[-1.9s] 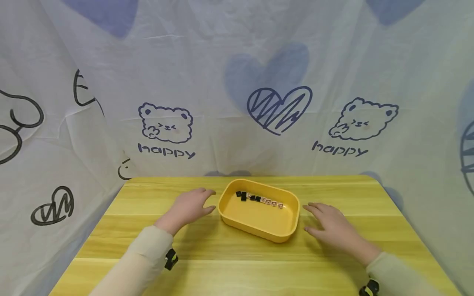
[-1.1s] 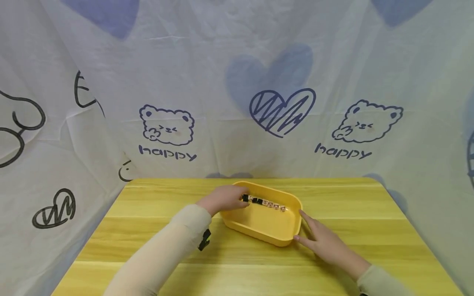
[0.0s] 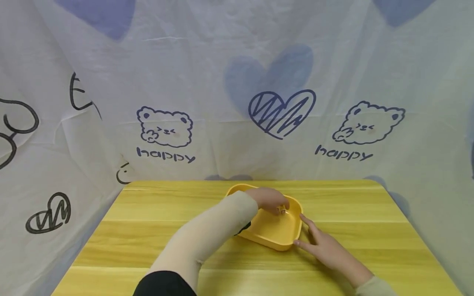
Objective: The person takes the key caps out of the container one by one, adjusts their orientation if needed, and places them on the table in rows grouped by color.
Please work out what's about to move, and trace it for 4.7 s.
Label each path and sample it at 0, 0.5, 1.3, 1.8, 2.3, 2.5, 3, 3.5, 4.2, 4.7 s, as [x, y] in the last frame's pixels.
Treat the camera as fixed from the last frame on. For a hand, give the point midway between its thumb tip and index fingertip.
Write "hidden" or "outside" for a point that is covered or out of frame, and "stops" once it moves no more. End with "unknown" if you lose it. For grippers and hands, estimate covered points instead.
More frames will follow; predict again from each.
pale pink keycap: [284, 211] hidden hidden [277, 212] [274, 224] [269, 228] [254, 243] [252, 255] stops

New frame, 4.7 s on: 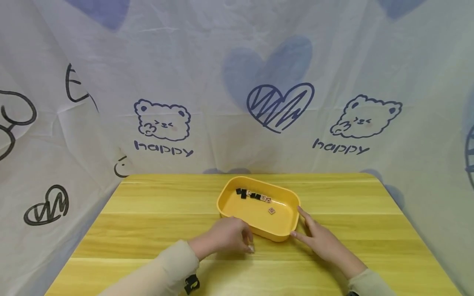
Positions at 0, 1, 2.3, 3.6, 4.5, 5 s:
pale pink keycap: [271, 211] [271, 211] [273, 208] [251, 214] [242, 239] [243, 248]
left hand: [249, 242] [268, 206] [270, 206] [252, 211] [241, 236] [242, 245]

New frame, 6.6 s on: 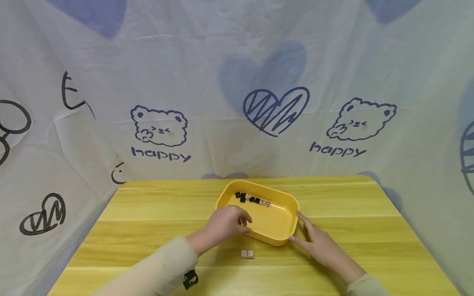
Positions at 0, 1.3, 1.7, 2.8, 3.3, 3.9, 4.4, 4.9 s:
pale pink keycap: [268, 204] [268, 204] [271, 205] [261, 211] [250, 214] [236, 223] [233, 243] [235, 253]
left hand: [249, 223] [264, 202] [266, 205] [261, 214] [254, 215] [237, 220] [233, 240] [236, 249]

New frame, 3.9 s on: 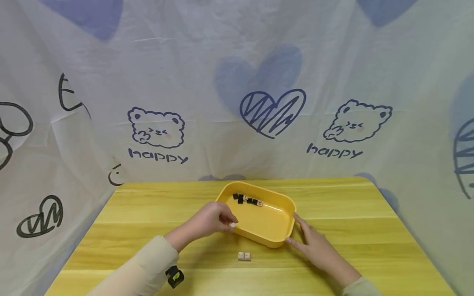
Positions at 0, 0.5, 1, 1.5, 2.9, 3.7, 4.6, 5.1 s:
pale pink keycap: [233, 224] [230, 245] [232, 255] stops
pale pink keycap: [259, 203] [259, 203] [259, 203] [259, 203] [259, 203] hidden [258, 211] [257, 214]
left hand: [234, 222] [230, 242] [233, 251] [234, 252] [246, 216] [255, 206] [253, 210] [254, 216]

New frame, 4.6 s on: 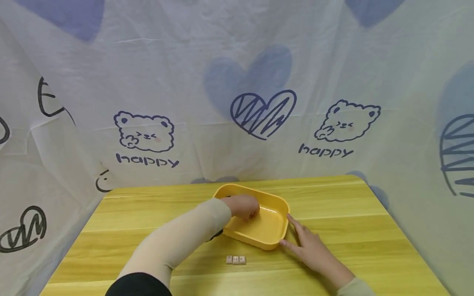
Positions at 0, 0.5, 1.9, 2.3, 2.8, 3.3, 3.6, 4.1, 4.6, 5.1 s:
pale pink keycap: [252, 214] [251, 216] [225, 240] [221, 252] [220, 259] stops
left hand: [246, 213] [248, 219] [225, 236] [220, 248] [220, 255] [222, 255] [222, 254] [226, 242] [233, 218] [236, 206]

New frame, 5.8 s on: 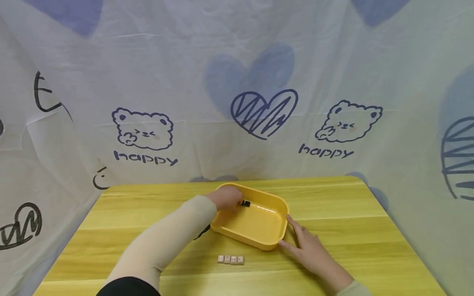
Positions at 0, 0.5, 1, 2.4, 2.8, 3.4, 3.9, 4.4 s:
pale pink keycap: hidden [241, 208] [240, 212] [215, 244] [211, 255] [213, 257] stops
left hand: [233, 205] [235, 210] [240, 212] [216, 242] [213, 252] [213, 255] [215, 256] [216, 244]

